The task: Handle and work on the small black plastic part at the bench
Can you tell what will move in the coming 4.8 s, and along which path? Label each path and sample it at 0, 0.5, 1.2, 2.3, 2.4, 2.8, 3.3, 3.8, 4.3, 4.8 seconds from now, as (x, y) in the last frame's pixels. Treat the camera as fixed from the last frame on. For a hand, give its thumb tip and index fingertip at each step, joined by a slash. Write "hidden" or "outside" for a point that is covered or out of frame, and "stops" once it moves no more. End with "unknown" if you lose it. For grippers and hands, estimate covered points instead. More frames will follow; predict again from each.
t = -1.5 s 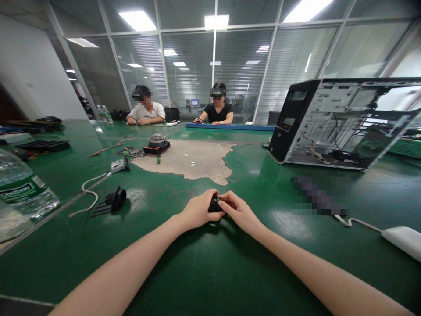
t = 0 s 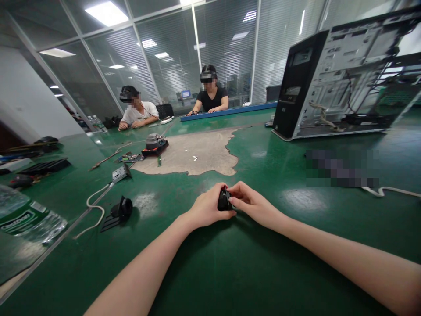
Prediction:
small black plastic part: (224, 200) (224, 200) (225, 198) (228, 199) (228, 199) (229, 200) (232, 201) stops
left hand: (234, 214)/(229, 188) (235, 214)/(230, 188) (236, 212)/(228, 182) (238, 211)/(232, 183) (238, 211)/(233, 184) (238, 212)/(234, 185) (237, 211)/(238, 188) (236, 211)/(239, 188) (236, 211)/(238, 188) (243, 215)/(236, 182)
right hand: (231, 201)/(227, 195) (232, 204)/(229, 196) (233, 202)/(229, 194) (234, 198)/(231, 192) (234, 199)/(231, 192) (235, 197)/(234, 193) (237, 195)/(237, 194) (238, 199)/(236, 193) (236, 200)/(234, 194) (234, 204)/(238, 194)

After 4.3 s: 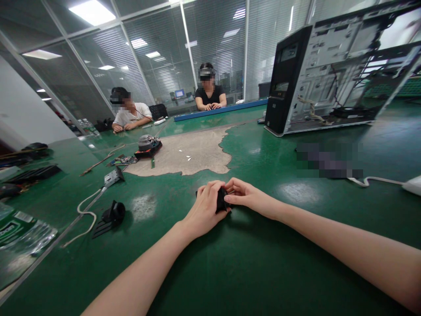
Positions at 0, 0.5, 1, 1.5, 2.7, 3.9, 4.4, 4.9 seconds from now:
left hand: (227, 209)/(228, 186) (234, 212)/(225, 180) (232, 214)/(222, 180) (230, 209)/(220, 185) stops

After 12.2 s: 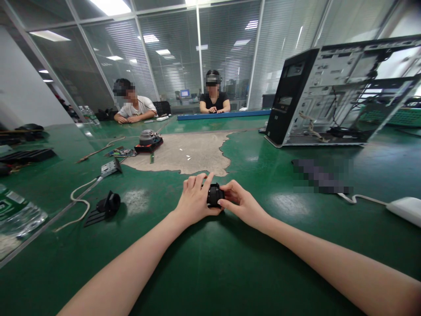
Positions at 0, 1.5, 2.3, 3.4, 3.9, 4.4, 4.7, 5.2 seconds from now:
left hand: (218, 207)/(214, 175) (218, 208)/(222, 188) stops

